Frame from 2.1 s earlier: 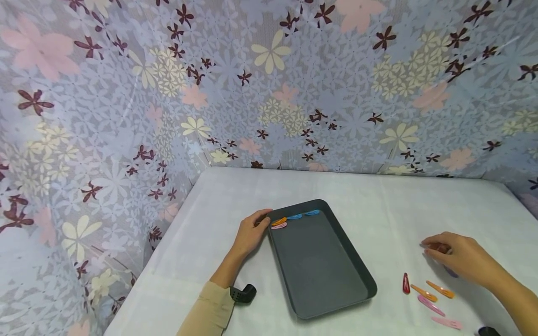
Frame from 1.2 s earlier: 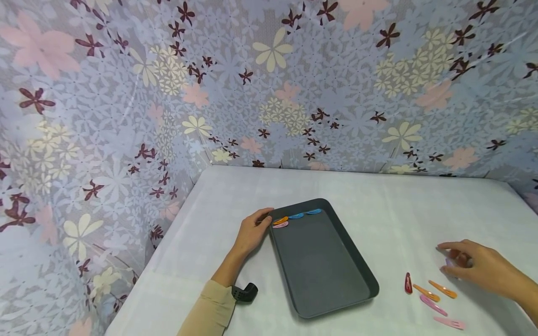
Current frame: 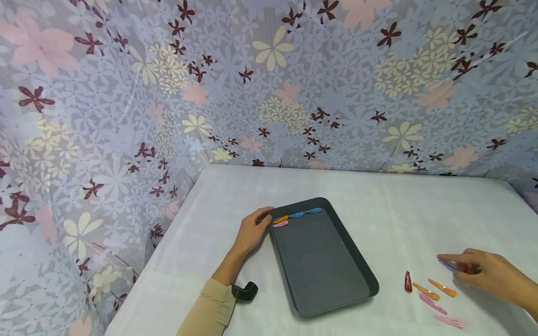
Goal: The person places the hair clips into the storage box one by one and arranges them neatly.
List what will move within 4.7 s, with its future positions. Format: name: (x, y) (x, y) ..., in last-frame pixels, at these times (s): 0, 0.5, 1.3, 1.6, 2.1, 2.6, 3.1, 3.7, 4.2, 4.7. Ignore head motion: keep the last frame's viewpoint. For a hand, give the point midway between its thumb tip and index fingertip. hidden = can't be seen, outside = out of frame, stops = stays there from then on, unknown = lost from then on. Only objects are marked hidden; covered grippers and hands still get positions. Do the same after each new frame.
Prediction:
purple hair clip: (449, 266) (448, 265) (430, 256) (419, 250) (411, 240) (395, 244) (382, 236) (368, 228) (353, 225) (342, 223)
right hand: (450, 265) (448, 263) (435, 256) (423, 251) (413, 241) (398, 244) (385, 236) (368, 228) (356, 225) (347, 223)

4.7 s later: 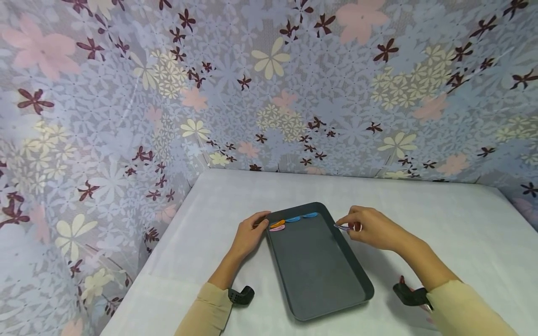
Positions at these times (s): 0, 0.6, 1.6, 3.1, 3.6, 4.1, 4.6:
purple hair clip: (343, 228) (332, 224) (317, 226) (299, 227) (293, 226) stops
right hand: (346, 227) (337, 224) (324, 225) (307, 224) (302, 226) stops

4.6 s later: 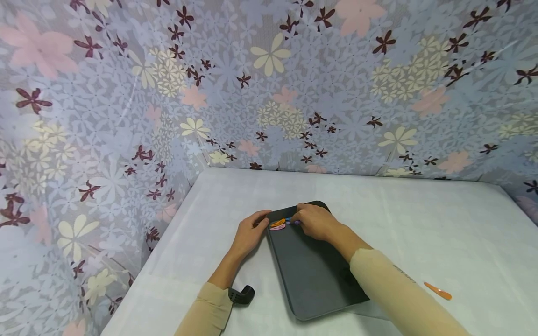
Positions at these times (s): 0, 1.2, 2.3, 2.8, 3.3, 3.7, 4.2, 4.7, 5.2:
right hand: (301, 223) (318, 212) (348, 223) (366, 233) (377, 241) (389, 253) (394, 266) (397, 279) (397, 282)

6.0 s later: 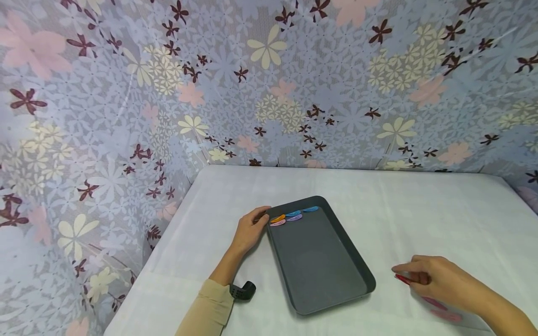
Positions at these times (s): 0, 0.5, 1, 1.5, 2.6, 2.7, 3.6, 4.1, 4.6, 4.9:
red hair clip: (404, 280) (405, 281) (402, 277) (394, 267) (376, 246) (373, 245) (353, 228) (342, 220) (332, 212) (327, 211)
right hand: (403, 276) (405, 282) (406, 276) (398, 265) (379, 246) (377, 245) (356, 227) (347, 221) (337, 213) (333, 210)

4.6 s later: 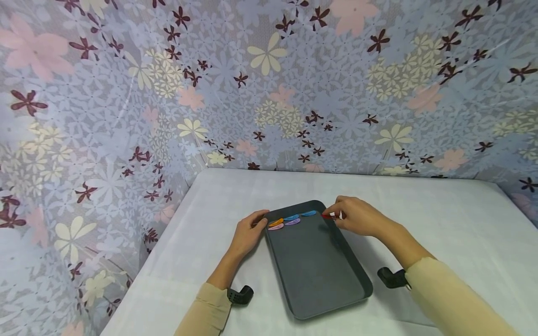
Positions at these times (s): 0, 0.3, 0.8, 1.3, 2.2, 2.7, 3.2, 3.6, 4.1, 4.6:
red hair clip: (330, 217) (325, 216) (320, 214) (312, 218) stops
right hand: (335, 217) (331, 215) (325, 215) (320, 216) (318, 217) (318, 215) (319, 216) (320, 214) (321, 211) (335, 212)

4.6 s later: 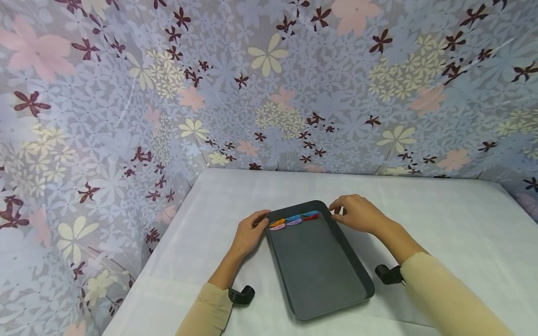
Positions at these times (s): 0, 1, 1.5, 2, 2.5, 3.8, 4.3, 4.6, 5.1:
right hand: (336, 213) (368, 226) (383, 237) (397, 251) (412, 260) (431, 282) (435, 284) (438, 286) (435, 283)

